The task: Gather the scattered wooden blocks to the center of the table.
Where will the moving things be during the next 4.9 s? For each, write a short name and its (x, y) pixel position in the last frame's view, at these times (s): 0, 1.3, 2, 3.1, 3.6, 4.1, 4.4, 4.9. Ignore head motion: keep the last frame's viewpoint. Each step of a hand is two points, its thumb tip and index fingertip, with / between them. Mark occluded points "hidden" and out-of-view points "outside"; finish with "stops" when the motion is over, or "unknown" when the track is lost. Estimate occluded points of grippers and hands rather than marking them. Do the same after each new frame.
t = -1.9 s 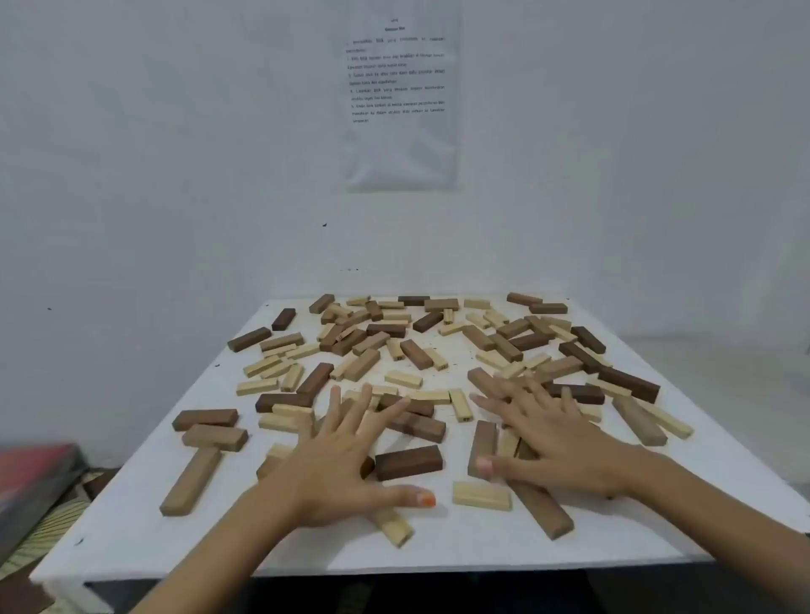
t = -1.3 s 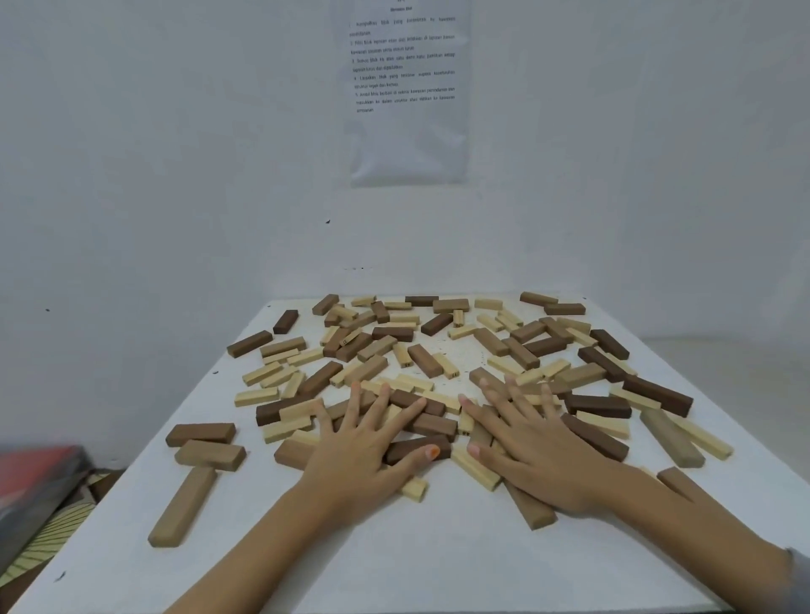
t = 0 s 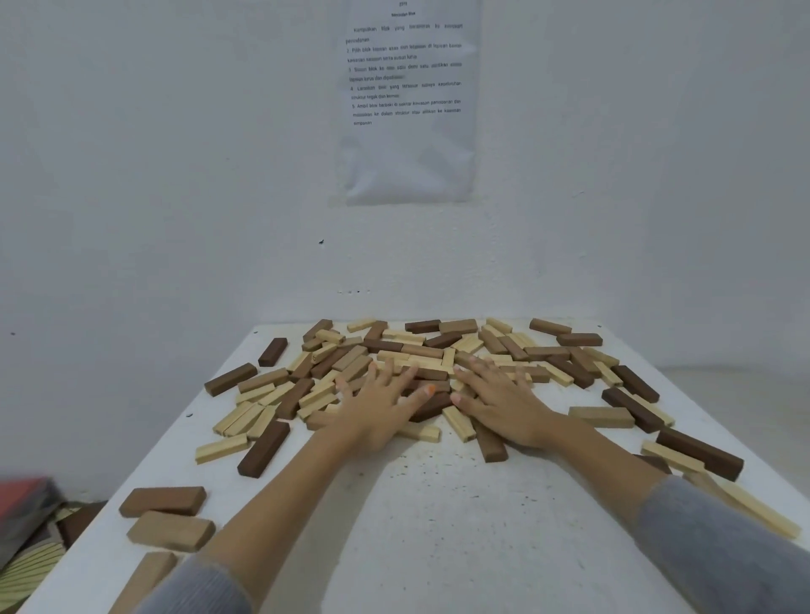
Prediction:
long dark brown wooden block: hidden hidden hidden (635, 505) (569, 449) (543, 443) stops
left hand: (427, 389)/(416, 357) (257, 440)/(257, 411) (289, 391)/(292, 372) (618, 477)/(590, 414) (556, 434)/(536, 390) (546, 425)/(523, 380) (538, 421)/(518, 378) (374, 358)/(368, 339)
right hand: (453, 391)/(452, 365) (298, 443)/(278, 421) (333, 434)/(315, 412) (687, 552)/(695, 442) (605, 462)/(591, 394) (556, 409)/(556, 372) (549, 402)/(553, 370) (421, 375)/(418, 337)

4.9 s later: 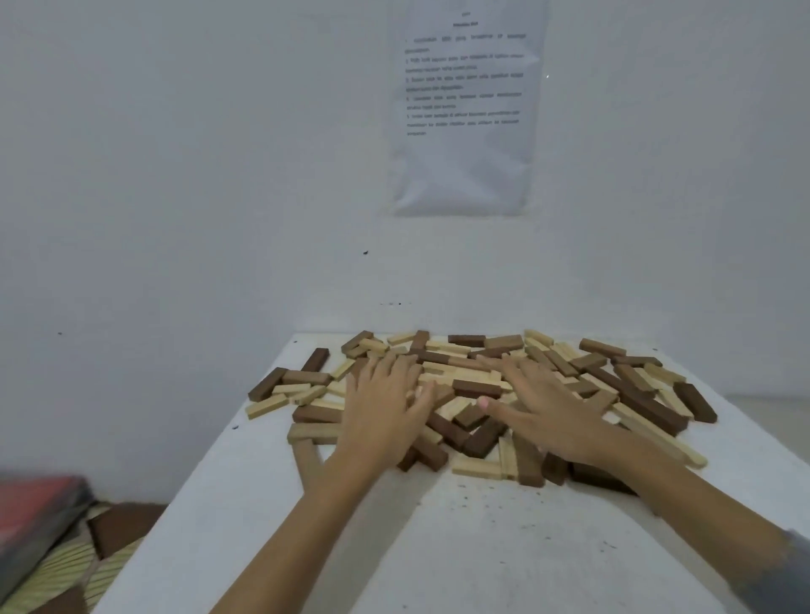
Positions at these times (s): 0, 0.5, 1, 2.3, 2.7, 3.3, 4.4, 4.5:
long tan wooden block: (308, 463) (308, 463) (308, 463) (308, 463) (308, 463) hidden (310, 477) (321, 474)
brown wooden block: (318, 414) (318, 414) (318, 414) (318, 414) (318, 414) hidden (311, 426) (310, 433)
tan wooden block: (314, 433) (314, 433) (314, 433) (314, 433) (314, 433) hidden (309, 442) (305, 448)
left hand: (428, 376)/(418, 355) (325, 401)/(304, 362) (324, 390)/(310, 370) (312, 378)/(322, 361) (448, 369)/(459, 355) (462, 377)/(461, 352) (298, 497)/(326, 412) (306, 495)/(323, 420)
right hand: (477, 396)/(470, 354) (364, 373)/(358, 344) (351, 384)/(347, 367) (395, 355)/(379, 326) (506, 366)/(491, 339) (525, 376)/(511, 350) (355, 458)/(349, 388) (356, 458)/(349, 393)

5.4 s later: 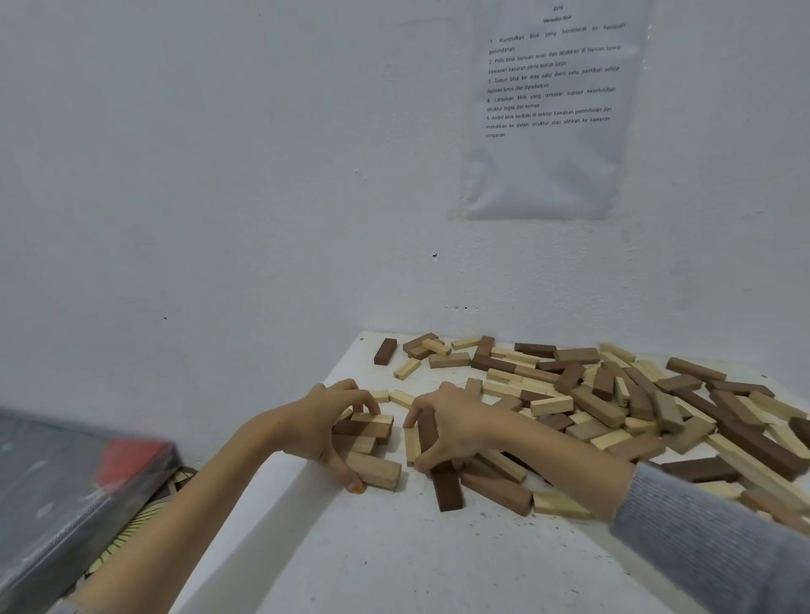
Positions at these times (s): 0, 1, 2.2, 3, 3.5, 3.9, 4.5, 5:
long tan wooden block: (373, 471) (562, 423) (593, 428) stops
pale wooden block: (562, 505) (562, 505) (555, 510) (576, 489) (575, 501) (572, 532) (576, 536) (549, 501)
brown wooden block: (363, 428) (542, 384) hidden hidden hidden hidden hidden hidden
tan wooden block: (354, 444) (541, 399) hidden hidden hidden hidden hidden hidden
dark brown wooden block: (445, 484) (636, 415) hidden hidden hidden hidden hidden hidden
reddish brown wooden block: (497, 490) (497, 490) (503, 493) (461, 541) (465, 530) hidden hidden hidden
dark brown wooden block: (515, 447) (515, 447) (518, 466) (506, 468) (509, 484) (501, 482) (519, 498) (514, 499)
left hand: (363, 488)/(381, 415) (551, 434)/(551, 369) (514, 518)/(522, 451) (508, 505)/(515, 454) (494, 557)/(522, 472) (493, 535)/(507, 470) (498, 530)/(503, 487) (499, 525)/(503, 483)
right hand: (409, 464)/(403, 419) (604, 392)/(588, 356) (567, 526)/(545, 463) (582, 508)/(566, 458) (578, 517)/(563, 468) (575, 548)/(548, 491) (583, 561)/(564, 514) (540, 536)/(519, 480)

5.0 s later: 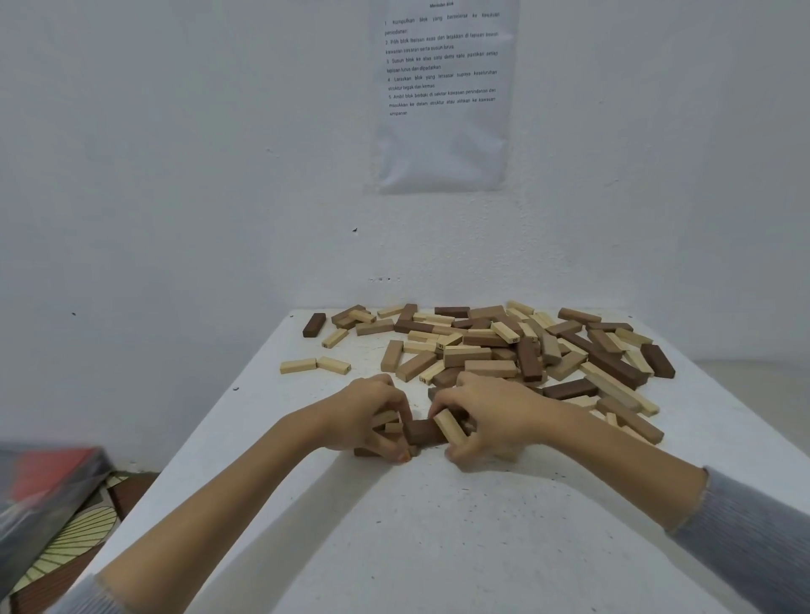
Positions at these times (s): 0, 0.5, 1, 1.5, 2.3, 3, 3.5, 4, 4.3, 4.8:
dark brown wooden block: (425, 433) (440, 428) (477, 441) (476, 451) (543, 464) (523, 342) (506, 312) hidden hidden hidden
left hand: (409, 452)/(414, 419) (414, 450)/(417, 416) (426, 446)/(427, 416) (427, 447)/(429, 415) (441, 448)/(444, 416) (471, 369)/(468, 342) (511, 336)/(495, 311) (417, 315)/(412, 305) (360, 327)/(358, 300) (375, 332)/(371, 311)
right hand: (442, 454)/(427, 415) (454, 433)/(436, 411) (493, 439)/(470, 424) (495, 470)/(469, 438) (555, 479)/(533, 449) (536, 357)/(520, 331) (515, 324)/(507, 310) (484, 294)/(473, 288) (427, 303)/(421, 293) (400, 332)/(394, 314)

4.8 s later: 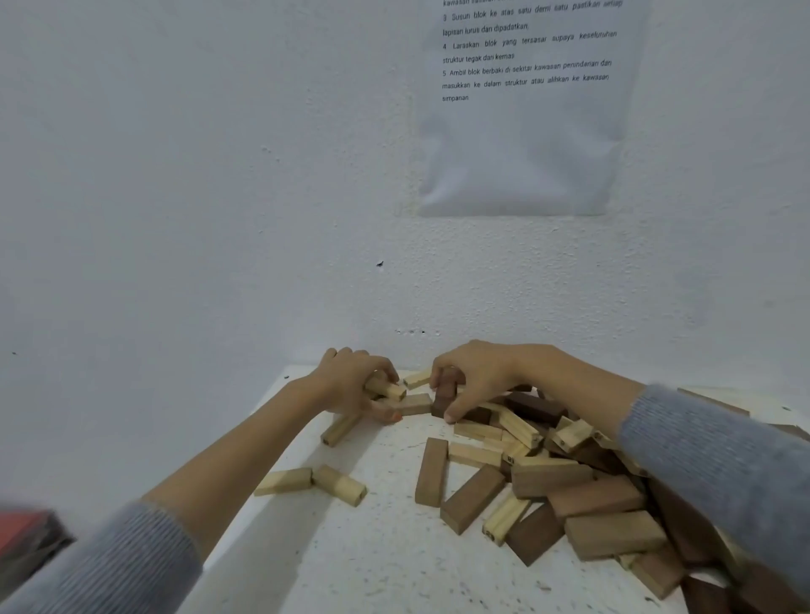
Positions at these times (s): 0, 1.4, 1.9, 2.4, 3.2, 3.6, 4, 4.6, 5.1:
dark brown wooden block: (323, 400) (323, 400) (323, 400) (323, 400) (323, 400) (323, 400) (323, 400) (356, 379) (368, 386)
pale wooden block: (283, 481) (283, 481) (283, 481) (283, 481) (283, 481) (305, 464) (324, 450) (348, 431) hidden
pale wooden block: (339, 484) (339, 484) (339, 484) (339, 484) (339, 484) (351, 474) (383, 439) (383, 434) (384, 423)
left hand: (402, 414)/(396, 377) (387, 405)/(390, 370) (433, 398)/(434, 357) (637, 438)/(610, 392) (395, 451)/(377, 381) (356, 486)/(345, 412) (368, 428)/(360, 390) (387, 449)/(376, 382) (385, 428)/(374, 401)
right hand: (439, 419)/(430, 385) (441, 427)/(429, 399) (496, 363)/(484, 331) (672, 450)/(663, 421) (510, 392)/(500, 383) (454, 386)/(451, 365) (431, 378)/(412, 370) (379, 384)/(408, 361) (382, 399)/(387, 375)

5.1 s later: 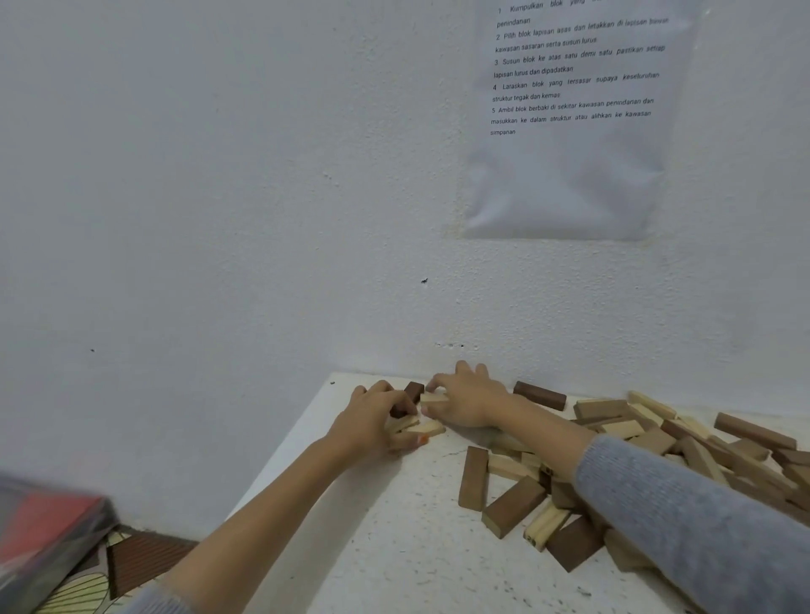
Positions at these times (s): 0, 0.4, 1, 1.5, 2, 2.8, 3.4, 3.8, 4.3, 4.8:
dark brown wooden block: (411, 394) (393, 407) (417, 446) (416, 454) (422, 434) hidden hidden hidden hidden hidden
pale wooden block: (425, 429) (404, 437) (418, 485) (429, 481) (417, 472) hidden hidden hidden hidden hidden
left hand: (426, 434)/(416, 409) (411, 440)/(400, 419) (413, 517)/(417, 470) (411, 494)/(415, 477) (421, 477)/(429, 469) (683, 457)/(666, 423) (438, 473)/(430, 473) (622, 466)/(604, 442) (793, 537)/(761, 483) outside
right hand: (422, 407)/(426, 385) (450, 392)/(447, 382) (458, 397)/(462, 393) (450, 437)/(457, 426) (471, 395)/(475, 384) (703, 402)/(678, 400) (611, 471)/(581, 454) (797, 497)/(756, 481) outside outside

